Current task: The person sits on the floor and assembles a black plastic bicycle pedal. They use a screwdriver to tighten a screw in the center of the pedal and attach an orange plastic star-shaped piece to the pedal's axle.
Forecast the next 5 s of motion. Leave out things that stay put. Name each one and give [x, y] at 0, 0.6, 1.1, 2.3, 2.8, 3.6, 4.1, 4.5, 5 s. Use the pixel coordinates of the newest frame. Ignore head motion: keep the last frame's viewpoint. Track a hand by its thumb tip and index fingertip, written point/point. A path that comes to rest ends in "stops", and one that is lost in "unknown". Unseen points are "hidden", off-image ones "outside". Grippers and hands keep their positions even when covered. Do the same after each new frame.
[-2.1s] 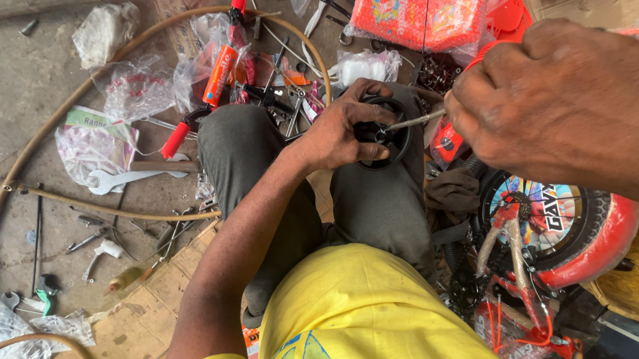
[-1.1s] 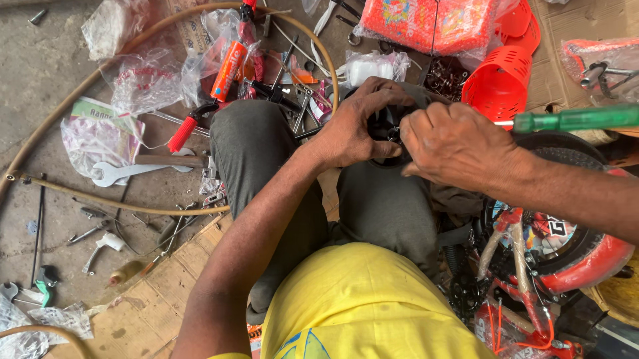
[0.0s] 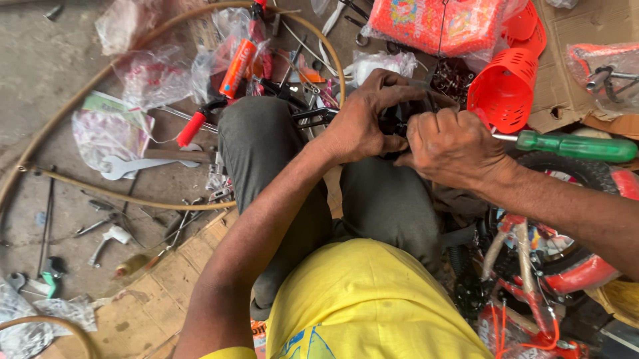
black plastic spoked wheel with metal bracket: [397, 125] [392, 115] [341, 57] [281, 63] [282, 64] [306, 68] [313, 84] [301, 61] [294, 38]
green-handled screwdriver: [521, 141] [488, 107] [466, 85] [340, 169] stops
metal pliers: hidden hidden hidden hidden [345, 49] [348, 89] [354, 69] [345, 82] [333, 82]
left hand: [398, 144]/[423, 89] [386, 100]/[389, 71] [319, 34]/[317, 8] [247, 38]/[257, 26] [237, 41]/[257, 21] [269, 46]/[297, 23] [292, 45]/[307, 39] [286, 42]/[288, 26] [303, 57]/[289, 27]
right hand: [403, 156]/[435, 133] [411, 167]/[418, 159] [377, 74]/[379, 71] [301, 104]/[306, 102] [350, 69]/[348, 70] [362, 124]/[347, 107] [350, 108]/[343, 82] [354, 114]/[350, 80] [347, 113]/[343, 74]

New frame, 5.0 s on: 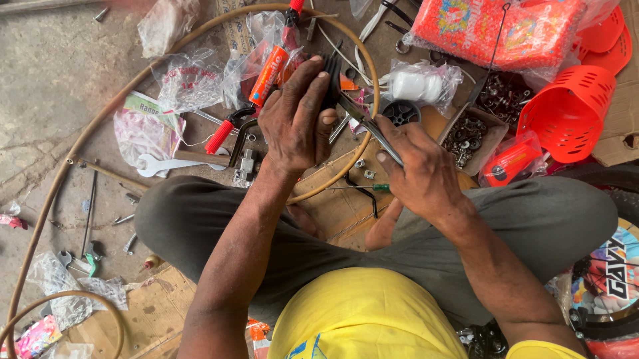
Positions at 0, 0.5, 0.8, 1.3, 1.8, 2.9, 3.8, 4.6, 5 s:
black plastic spoked wheel with metal bracket: [327, 85] [323, 89] [328, 92] [329, 127] [341, 133] [373, 251] [371, 275] [395, 199] [421, 167]
green-handled screwdriver: [369, 187] [369, 187] [369, 187] [369, 187] [369, 187] [371, 189] [446, 242] [466, 179] [517, 174]
metal pliers: [367, 123] [363, 126] [362, 129] [412, 126] [406, 122] [517, 185] stops
left hand: [335, 107]/[323, 72] [333, 104]/[324, 78] [329, 103]/[323, 82] [276, 70]/[320, 84] [324, 86]/[334, 98] [360, 219]/[370, 218] [351, 284]/[371, 230] [375, 214]/[389, 155] [409, 182]/[458, 132]
right hand: [380, 156]/[379, 116] [368, 157]/[367, 107] [364, 151]/[364, 112] [382, 155]/[376, 139] [385, 122]/[373, 125] [383, 188]/[384, 186] [452, 260]/[440, 236] [462, 188]/[476, 167] [487, 173]/[510, 162]

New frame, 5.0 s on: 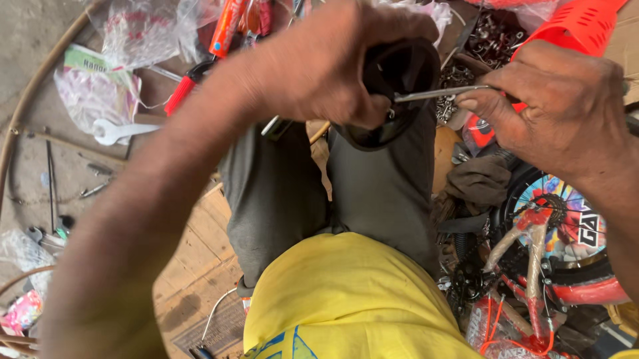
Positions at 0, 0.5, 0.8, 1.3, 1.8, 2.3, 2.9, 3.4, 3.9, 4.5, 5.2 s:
black plastic spoked wheel with metal bracket: [387, 92] [354, 94] [397, 128] [402, 123] [411, 124] [419, 123] [409, 113] [409, 108] stops
green-handled screwdriver: [494, 89] [494, 102] [495, 108] [512, 132] [512, 135] [523, 147] [483, 176] [509, 171] [517, 161] [528, 162] [538, 158]
left hand: [374, 112]/[430, 44] [347, 98]/[382, 26] [394, 133]/[407, 67] [402, 126]/[387, 69] [397, 146]/[393, 70] [403, 138]/[403, 72] [401, 129]/[392, 66] [398, 125]/[390, 60] [402, 129]/[393, 63] stops
right hand: [465, 101]/[491, 86] [454, 106]/[480, 102] [468, 108]/[487, 101] [480, 135]/[498, 126] [478, 140]/[499, 137] [508, 153]/[514, 141] [502, 207]/[499, 168] [537, 190]/[515, 166] [545, 178]/[532, 152] [549, 180]/[541, 155] [561, 175]/[551, 150]

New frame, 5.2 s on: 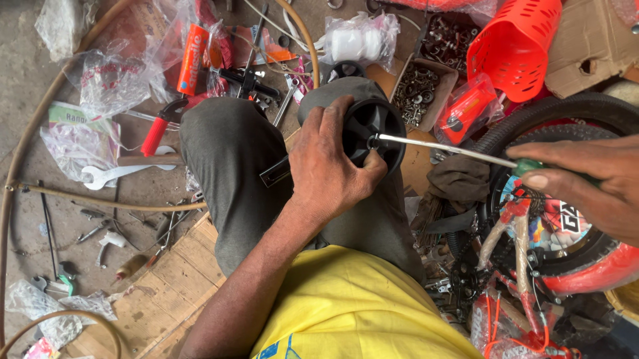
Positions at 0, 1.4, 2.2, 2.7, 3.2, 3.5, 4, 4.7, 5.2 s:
black plastic spoked wheel with metal bracket: [371, 138] [365, 133] [373, 142] [383, 144] [384, 143] [381, 141] [385, 142] [386, 147] [390, 156]
green-handled screwdriver: [504, 163] [495, 104] [497, 158] [511, 120] [526, 149] [498, 172] [478, 181] [453, 181] [520, 156]
left hand: [368, 155]/[347, 98] [364, 151]/[374, 111] [373, 156]/[390, 128] [376, 161]/[404, 118] [375, 156]/[410, 125] [376, 155]/[409, 125] [376, 158]/[405, 129] [380, 162]/[408, 139] [386, 165]/[385, 106]
right hand: [526, 178]/[514, 154] [525, 120]/[509, 78] [530, 172]/[515, 136] [559, 125]/[531, 96] [572, 154]/[546, 126] [542, 183]/[512, 150] [523, 200]/[505, 150] [507, 231]/[522, 226] [494, 209]/[495, 198]

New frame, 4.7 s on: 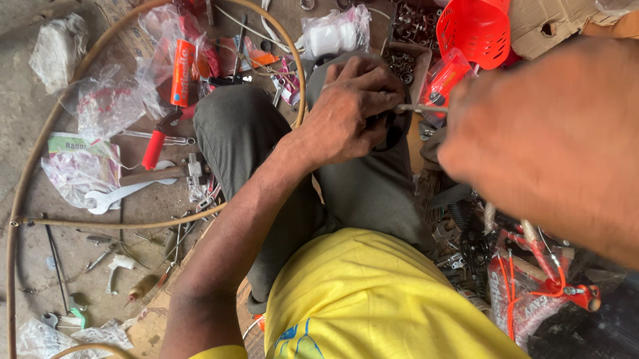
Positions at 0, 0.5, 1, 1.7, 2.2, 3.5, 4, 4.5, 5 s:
black plastic spoked wheel with metal bracket: [381, 115] [387, 117] [278, 61] [203, 63] [221, 64] [281, 50] [281, 55] stops
green-handled screwdriver: [449, 110] [503, 93] [374, 95] [289, 97] stops
orange star-shaped plastic cap: hidden hidden hidden [256, 170] hidden [283, 27] [285, 53] [281, 65] [281, 63]
left hand: [378, 131]/[400, 103] [385, 129]/[376, 70] [248, 79]/[223, 60] [155, 66]/[161, 65] [136, 58]/[190, 50] [240, 43]/[255, 40] [238, 37]/[260, 37] [240, 37]/[262, 39] [242, 35]/[259, 43]
right hand: [504, 156]/[517, 149] [489, 154]/[489, 145] [388, 15]/[383, 15] [265, 157]/[255, 157] [283, 109]/[280, 103] [304, 7]/[289, 7] [301, 61]/[286, 30] [301, 59]/[288, 54] [291, 85]/[273, 67]

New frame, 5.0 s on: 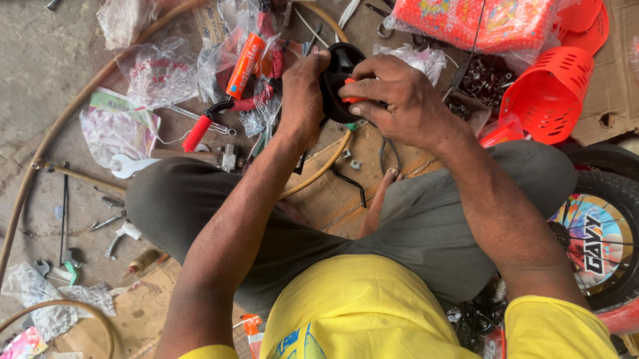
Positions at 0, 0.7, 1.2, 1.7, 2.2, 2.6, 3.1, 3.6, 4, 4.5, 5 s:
black plastic spoked wheel with metal bracket: [346, 84] [350, 86] [350, 83] [348, 87] [347, 87] [344, 84] [341, 87] [342, 81] [497, 46] [465, 85] [439, 119]
orange star-shaped plastic cap: [351, 91] [366, 86] [363, 82] [357, 83] [358, 83] [356, 83] [349, 88] [338, 81] [483, 64] hidden hidden
left hand: [321, 53]/[333, 64] [321, 52]/[339, 67] [323, 49]/[342, 66] [324, 52]/[342, 67] [324, 52]/[339, 68] [322, 52]/[335, 68] [348, 64]/[341, 59] [324, 49]/[328, 57] [347, 66]/[330, 60] [311, 26]/[299, 24] [230, 12]/[239, 27]
right hand: [353, 113]/[343, 92] [373, 94]/[360, 79] [370, 89]/[363, 79] [367, 91]/[363, 83] [365, 93]/[362, 87] [366, 93]/[362, 92] [351, 102]/[368, 38] [338, 99]/[341, 45] [475, 53]/[500, 24] [398, 97]/[403, 85] [287, 164]/[286, 156]

